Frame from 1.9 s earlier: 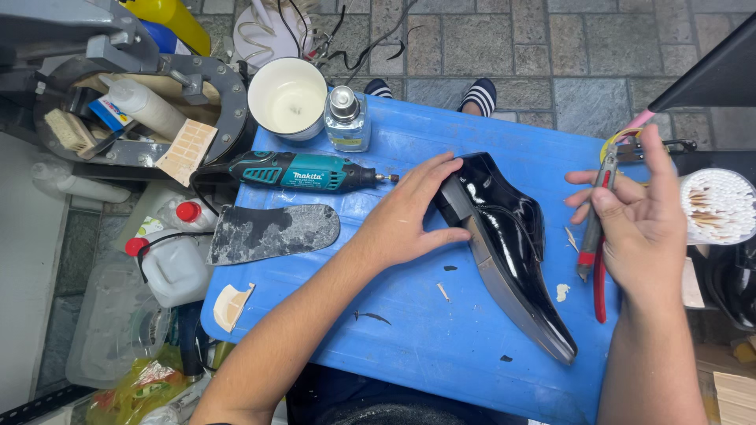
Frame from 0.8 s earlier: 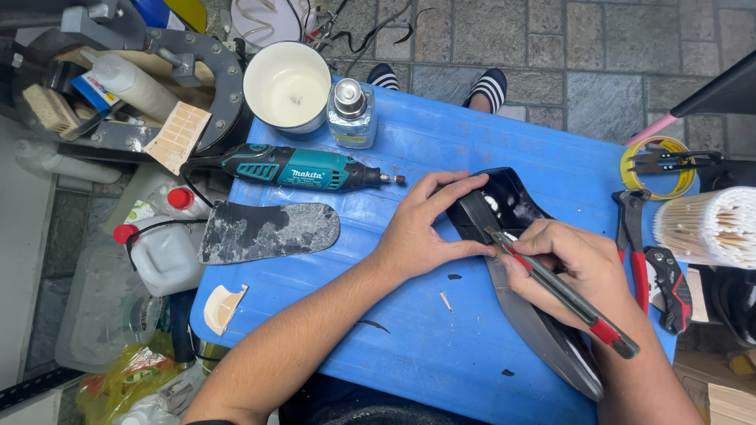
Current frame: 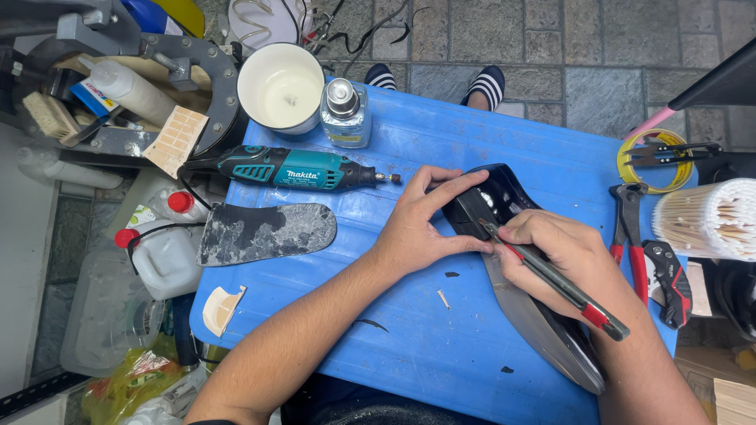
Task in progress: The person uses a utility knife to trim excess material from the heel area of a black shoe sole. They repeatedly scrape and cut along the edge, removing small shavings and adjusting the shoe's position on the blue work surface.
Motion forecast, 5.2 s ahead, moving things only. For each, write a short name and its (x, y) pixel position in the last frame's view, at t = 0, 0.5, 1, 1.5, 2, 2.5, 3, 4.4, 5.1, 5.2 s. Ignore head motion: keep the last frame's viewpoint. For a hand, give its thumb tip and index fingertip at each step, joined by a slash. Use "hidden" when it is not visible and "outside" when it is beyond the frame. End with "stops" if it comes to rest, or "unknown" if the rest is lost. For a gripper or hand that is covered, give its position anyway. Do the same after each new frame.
grey and red utility knife: (555, 281) (556, 283) (553, 286) (557, 293) (562, 300) (568, 306) (572, 281) (572, 292) (592, 293) (595, 293)
left hand: (489, 256)/(486, 176) (488, 253)/(487, 177) (487, 257)/(487, 176) (487, 258)/(488, 177) (489, 259)/(489, 177) (486, 260)/(488, 176) (483, 255)/(485, 173) (483, 254)/(488, 174) (477, 244)/(486, 176) (476, 243)/(485, 175)
right hand: (502, 260)/(513, 247) (496, 255)/(509, 248) (496, 254)/(511, 253) (498, 256)/(509, 257) (504, 261)/(516, 261) (509, 267)/(524, 270) (507, 250)/(521, 245) (509, 255)/(534, 263) (515, 264)/(550, 271) (517, 258)/(543, 265)

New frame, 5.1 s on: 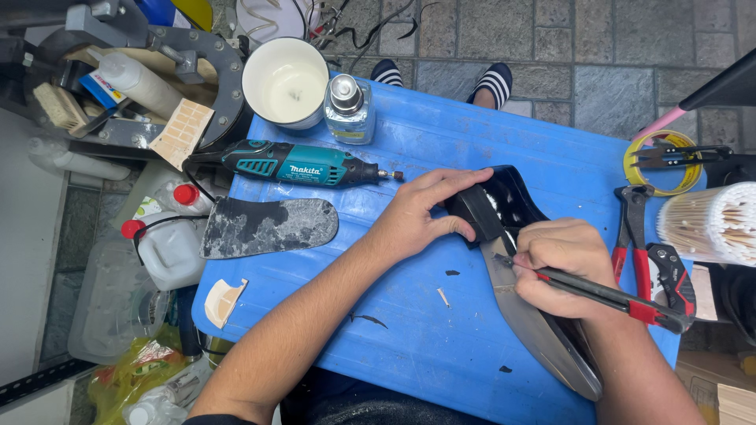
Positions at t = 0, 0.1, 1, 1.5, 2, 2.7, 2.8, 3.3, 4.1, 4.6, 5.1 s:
black patent dress shoe with tan sole: (520, 283) (519, 283) (523, 284) (522, 283) (521, 284) (522, 283) (524, 281) (508, 262) (503, 194) (516, 178) (513, 177)
grey and red utility knife: (593, 293) (597, 292) (576, 275) (571, 283) (575, 290) (607, 292) (622, 283) (674, 245) (565, 234) (514, 250) (514, 253)
left hand: (478, 241)/(488, 172) (477, 240)/(488, 171) (480, 239)/(488, 170) (482, 242)/(489, 168) (482, 240)/(488, 170) (481, 241)/(487, 169) (483, 239)/(484, 162) (464, 258)/(458, 185) (449, 251)/(438, 175) (457, 249)/(449, 170) (449, 257)/(450, 172)
right hand: (516, 262)/(551, 269) (519, 256)/(544, 263) (507, 242)/(523, 243) (507, 245)/(530, 255) (512, 248)/(539, 260) (525, 261)/(550, 269) (548, 252)/(567, 257) (627, 215)/(636, 217) (534, 197)/(545, 188) (484, 205)/(494, 198) (485, 208)/(496, 203)

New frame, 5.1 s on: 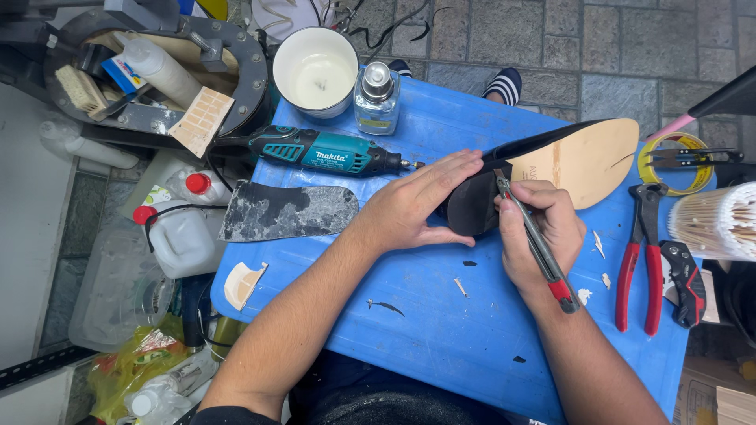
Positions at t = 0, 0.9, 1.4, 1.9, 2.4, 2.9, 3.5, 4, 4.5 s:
grey and red utility knife: (536, 242) (529, 249) (528, 259) (530, 274) (529, 286) (529, 294) (532, 306) (560, 242) (538, 234)
right hand: (508, 199)/(520, 193) (500, 204)/(512, 204) (499, 214)/(509, 215) (498, 228)/(508, 232) (497, 242)/(507, 246) (497, 249)/(508, 253) (493, 262)/(505, 269) (528, 206)/(538, 200) (507, 194)/(514, 190)

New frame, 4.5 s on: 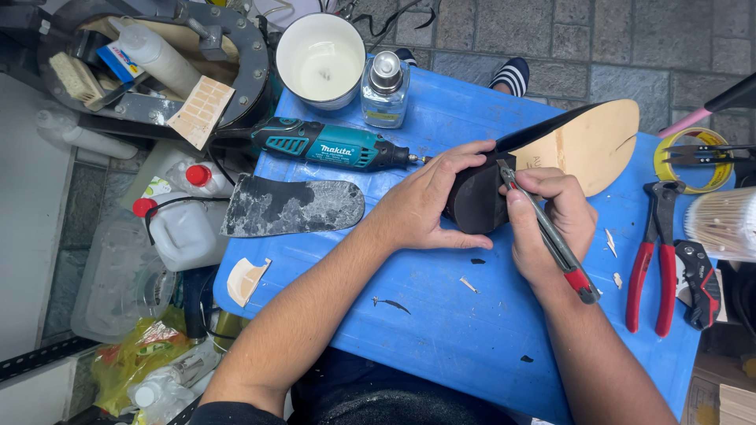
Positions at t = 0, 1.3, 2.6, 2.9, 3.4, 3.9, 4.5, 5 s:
black patent dress shoe with tan sole: (540, 153) (539, 154) (541, 159) (542, 159) (549, 166) (555, 167) (548, 140) (542, 145)
grey and red utility knife: (548, 231) (539, 245) (535, 284) (535, 291) (538, 305) (555, 302) (646, 196) (654, 218)
left hand: (489, 251)/(483, 158) (487, 252)/(481, 162) (489, 250)/(480, 159) (490, 250)/(480, 159) (492, 257)/(488, 165) (500, 256)/(494, 153) (515, 241)/(488, 136) (516, 248)/(488, 138)
right hand: (517, 190)/(523, 185) (508, 201)/(518, 203) (501, 242)/(516, 245) (502, 248)/(515, 252) (508, 261)/(521, 263) (525, 258)/(535, 257) (660, 189)/(603, 189) (701, 217)/(611, 213)

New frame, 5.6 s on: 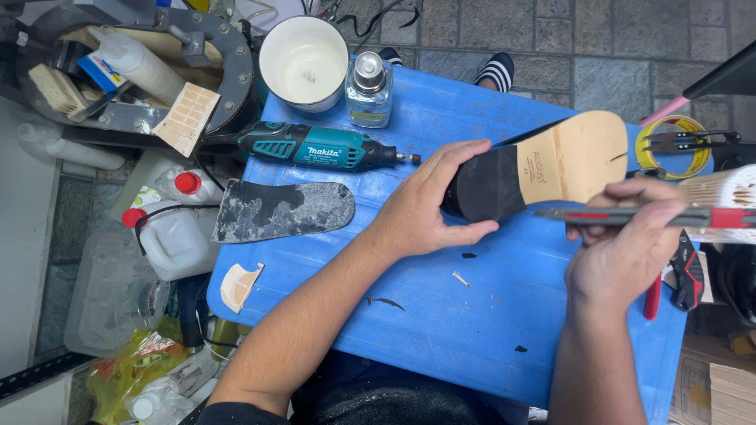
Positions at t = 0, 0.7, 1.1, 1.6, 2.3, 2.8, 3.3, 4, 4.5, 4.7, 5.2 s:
black patent dress shoe with tan sole: (537, 168) (548, 178) (544, 153) stops
grey and red utility knife: (650, 216) (600, 250) (530, 247) (510, 217) (503, 207) (498, 200) (497, 203) (493, 212) (491, 219) (491, 220) (491, 226)
left hand: (494, 230)/(487, 142) (484, 225)/(486, 164) (482, 208)/(492, 146) (485, 205)/(493, 147) (488, 205)/(497, 146) (486, 197)/(496, 145) stops
right hand: (677, 215)/(614, 206) (605, 293)/(614, 258) (524, 264)/(533, 244) (501, 217)/(506, 207) (495, 214)/(503, 212) (488, 213)/(502, 218) (488, 215)/(502, 219) (485, 226)/(500, 227) (482, 232)/(496, 236) (482, 233)/(495, 238) (483, 237)/(497, 245)

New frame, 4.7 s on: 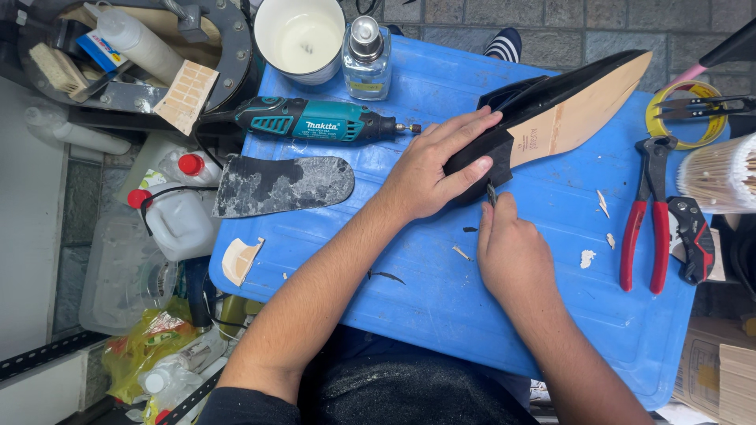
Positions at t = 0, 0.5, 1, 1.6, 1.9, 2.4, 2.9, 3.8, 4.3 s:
grey and red utility knife: (493, 195) (493, 201) (491, 205) (490, 207) (490, 207) (489, 208) (503, 208) (498, 163) (495, 166)
right hand: (483, 208)/(497, 213) (485, 212)/(499, 221) (484, 218)/(498, 227) (484, 222)/(498, 233) (484, 223)/(498, 233) (482, 225)/(497, 236) (493, 217)/(504, 224) (490, 173)/(501, 180) (486, 180)/(502, 190)

